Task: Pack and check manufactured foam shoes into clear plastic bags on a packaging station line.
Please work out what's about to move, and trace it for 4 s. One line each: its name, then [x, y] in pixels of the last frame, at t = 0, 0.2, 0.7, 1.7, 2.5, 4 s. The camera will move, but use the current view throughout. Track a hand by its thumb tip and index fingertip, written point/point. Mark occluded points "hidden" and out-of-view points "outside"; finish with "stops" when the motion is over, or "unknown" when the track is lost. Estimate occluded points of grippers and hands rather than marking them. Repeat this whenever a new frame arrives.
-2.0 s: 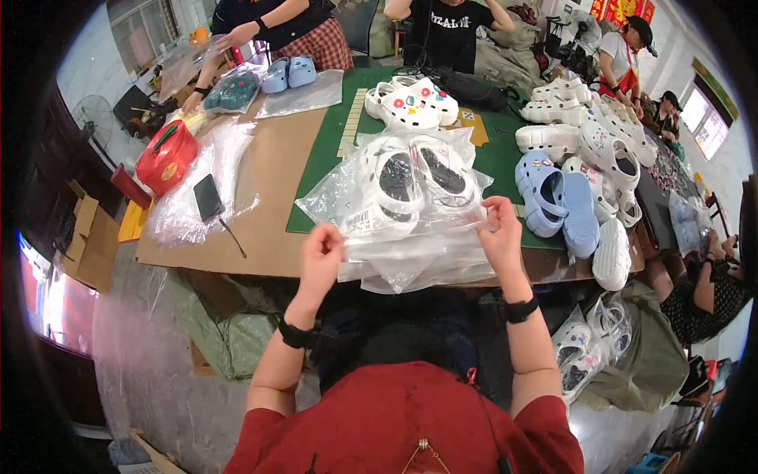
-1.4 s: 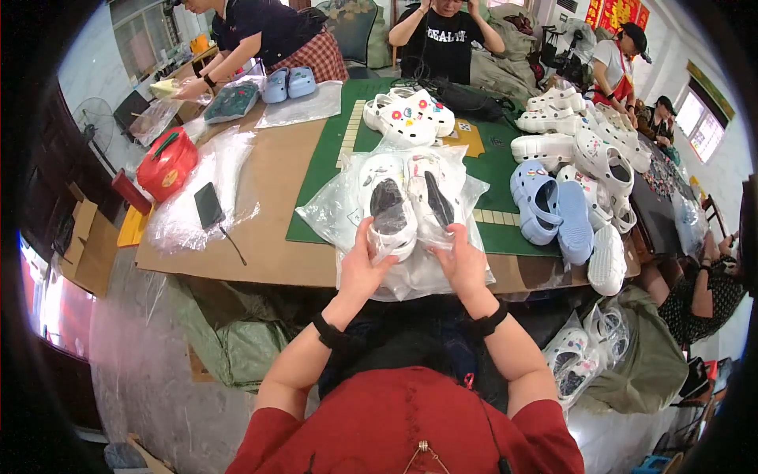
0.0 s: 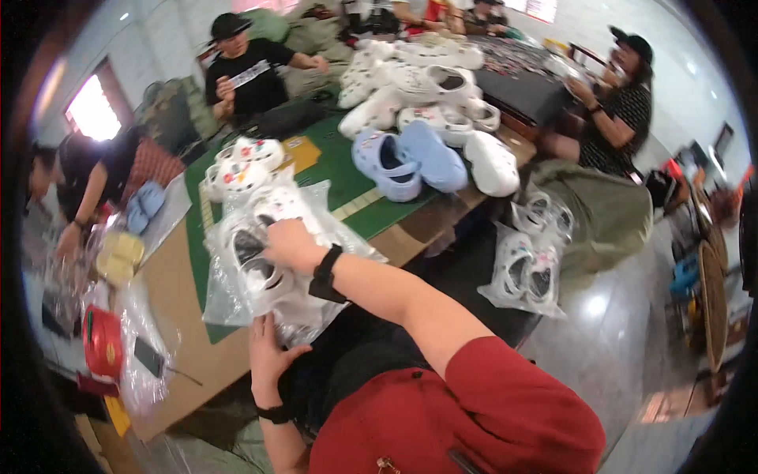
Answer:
bagged pair of white clogs: [270, 246] [278, 229] [488, 126] [577, 224] stops
light blue clog with orange charms: [386, 164] [386, 164] [386, 164] [386, 164] [320, 206] [287, 233]
light blue clog with cartoon charms: [432, 155] [432, 155] [432, 155] [443, 156] [330, 172] [294, 210]
left hand: [309, 350]/[270, 314] [311, 346]/[273, 306] [312, 345]/[275, 314] [319, 330]/[301, 307] [321, 336]/[301, 309] [352, 276]/[293, 239]
right hand: [272, 250]/[277, 244] [284, 236]/[298, 225] [520, 148]/[516, 150] [462, 160]/[468, 159] [375, 239]/[343, 234] [307, 239]/[311, 235]

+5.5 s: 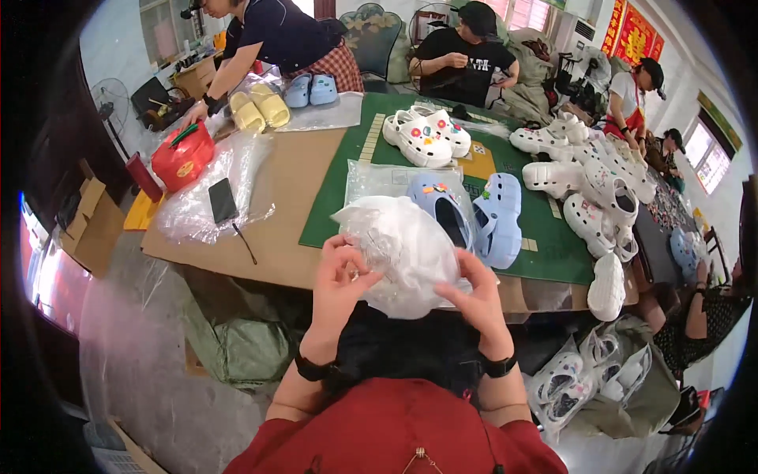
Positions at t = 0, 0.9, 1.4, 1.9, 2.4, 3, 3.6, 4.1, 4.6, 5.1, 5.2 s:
light blue clog with cartoon charms: [500, 219] [500, 219] [500, 219] [500, 219] [500, 219] [500, 219] [500, 219] [511, 197] [482, 189] [402, 222] [393, 229]
clear plastic bag with barcode: [397, 251] [385, 233] [413, 215] [409, 236] [404, 241] [325, 266] [355, 246] [358, 230] [348, 238] [325, 233] [324, 232]
left hand: [373, 269]/[360, 262] [325, 238]/[319, 208] [297, 174]/[302, 163] [321, 178]/[321, 170] [350, 260]/[356, 225] [263, 261]/[259, 239] [267, 245]/[275, 233] [281, 246]/[286, 234] [274, 259]/[280, 247] [278, 266]/[272, 250] [278, 269]/[267, 250]
right hand: [444, 285]/[448, 255] [451, 261]/[454, 234] [484, 263]/[481, 241] [491, 269]/[488, 251] [469, 254]/[459, 238] [402, 248]/[393, 256] [493, 180]/[507, 175] [508, 226]/[530, 202] [513, 221]/[510, 198] [420, 229]/[421, 217] [403, 238]/[413, 221]

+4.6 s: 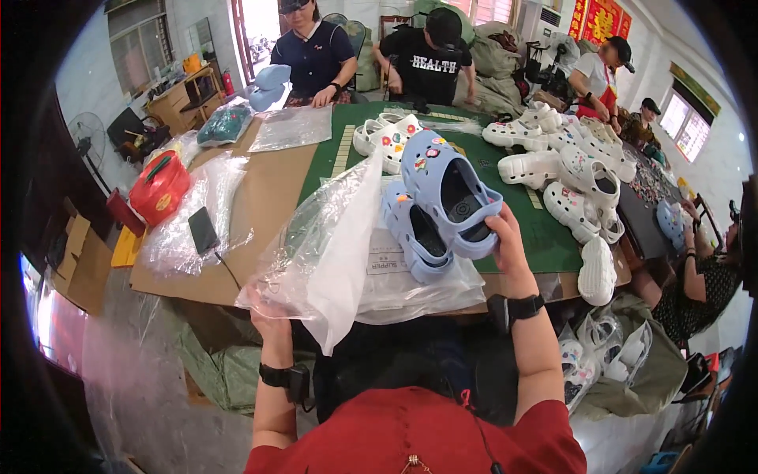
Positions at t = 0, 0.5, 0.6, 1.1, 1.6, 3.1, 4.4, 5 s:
light blue clog with cartoon charms: [449, 192] [374, 234] [366, 242] [354, 254] [354, 256] [405, 160] [365, 245] [365, 245]
clear plastic bag with barcode: [326, 255] [302, 253] [300, 252] [292, 226] [292, 218] [316, 216] [297, 242] [297, 243]
left hand: [255, 285]/[260, 272] [260, 292]/[252, 276] [261, 295]/[248, 277] [263, 276]/[274, 263] [276, 267]/[284, 255] [331, 276]/[342, 264] [296, 283]/[306, 272] [291, 285]/[302, 275]
right hand: [487, 218]/[482, 195] [393, 239]/[394, 226] [378, 250]/[386, 231] [421, 258]/[428, 242] [397, 312]/[392, 259] [432, 211]/[406, 208] [675, 428]/[704, 358] [657, 428]/[688, 367]

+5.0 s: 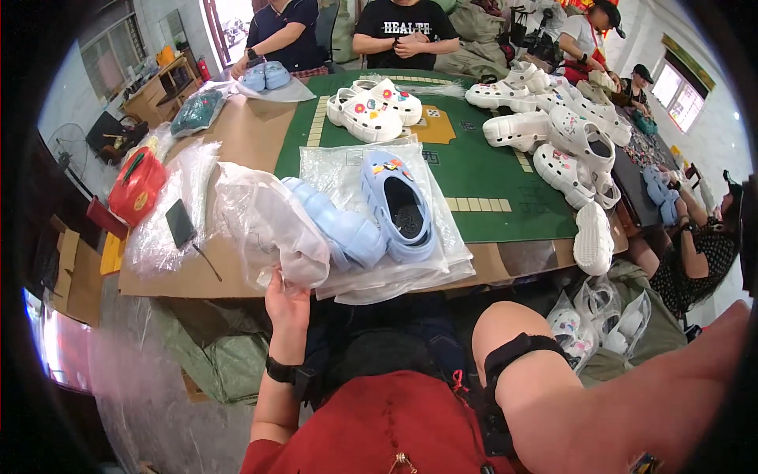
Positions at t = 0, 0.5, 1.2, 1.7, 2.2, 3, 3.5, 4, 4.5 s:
light blue clog with orange charms: [398, 204] [394, 201] [429, 176] [454, 148] [397, 177] [539, 156] [425, 242] [432, 258] [432, 243]
light blue clog with cartoon charms: [336, 223] [336, 223] [336, 223] [336, 223] [378, 212] [503, 189] [407, 310] [395, 317] [400, 299]
clear plastic bag with barcode: [272, 225] [263, 207] [297, 150] [341, 165] [318, 197] [360, 203] [364, 192] [350, 191] [363, 202]
left hand: [270, 270]/[281, 258] [267, 248]/[280, 232] [295, 184]/[309, 169] [290, 193]/[308, 183] [272, 229]/[291, 222] [325, 239]/[320, 217] [346, 214]/[346, 202] [369, 251]/[382, 222] [358, 254]/[349, 231]
right hand: [657, 447]/[700, 384] [383, 203]/[402, 202] [420, 177]/[434, 183] [435, 155]/[442, 150] [371, 194]/[387, 177] [530, 208]/[533, 201] [453, 296]/[457, 281] [427, 304]/[442, 291] [429, 288]/[449, 281]

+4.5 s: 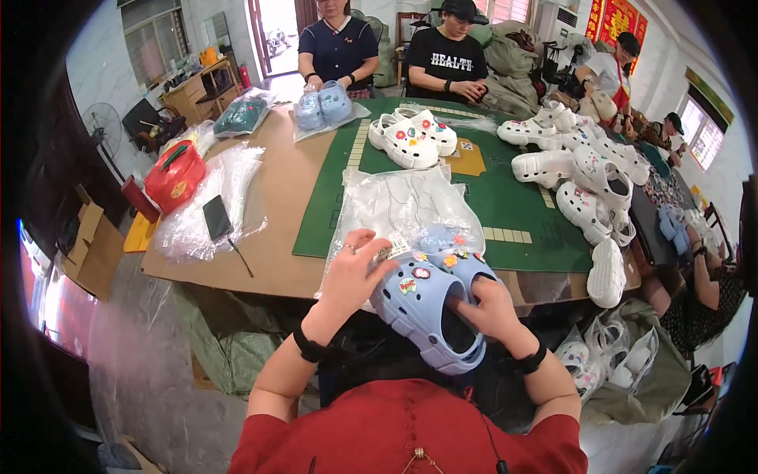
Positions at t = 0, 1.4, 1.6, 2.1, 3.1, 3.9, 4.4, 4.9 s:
light blue clog with orange charms: [459, 263] [442, 237] [418, 250] [421, 251] [413, 218] [410, 222] [413, 213] [408, 214]
light blue clog with cartoon charms: [426, 310] [392, 252] [367, 254] [369, 255] [361, 223] [355, 229] [358, 222] [353, 221]
clear plastic bag with barcode: [403, 219] [395, 205] [378, 207] [383, 209] [389, 222] [391, 242] [383, 236] [379, 227]
left hand: [393, 265]/[388, 244] [357, 267]/[373, 244] [334, 270]/[340, 244] [390, 318]/[348, 255] [368, 261]/[347, 241] [327, 306]/[322, 277] [331, 267]/[339, 261] [331, 274]/[340, 271]
right hand: [453, 304]/[471, 300] [416, 251]/[430, 245] [421, 258]/[424, 245] [445, 251]/[441, 228] [434, 260]/[451, 259] [471, 282]/[478, 265] [378, 268]/[391, 242] [358, 279]/[377, 239]

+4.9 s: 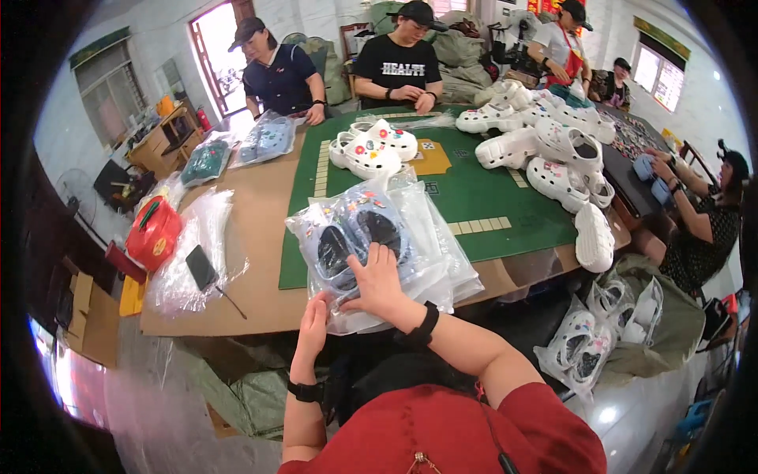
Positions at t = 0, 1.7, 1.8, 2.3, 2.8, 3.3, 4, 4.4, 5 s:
light blue clog with orange charms: [379, 228] [657, 313] stops
light blue clog with cartoon charms: [328, 246] [638, 322] stops
clear plastic bag with barcode: [355, 246] [648, 316] stops
white clog with charms: [570, 143] [570, 143] [570, 143] [561, 140] [542, 138] [418, 180] [394, 219] [399, 219] [391, 223]
crumpled clear plastic bag: hidden hidden hidden hidden hidden hidden hidden [435, 206] [341, 272]
left hand: [319, 302]/[327, 297] [328, 310]/[330, 306] [328, 311]/[329, 306] [341, 320]/[333, 304] [353, 333]/[338, 312] [357, 320]/[344, 303] [437, 276]/[404, 224] [433, 270]/[397, 223] [332, 304]/[318, 266]
right hand: [345, 302]/[354, 259] [604, 241]/[616, 238] [596, 240]/[614, 234] [565, 165]/[579, 148] [546, 146]/[554, 142] [420, 195]/[434, 191] [404, 221]/[413, 216] [452, 171]/[440, 178] [395, 292]/[402, 279]

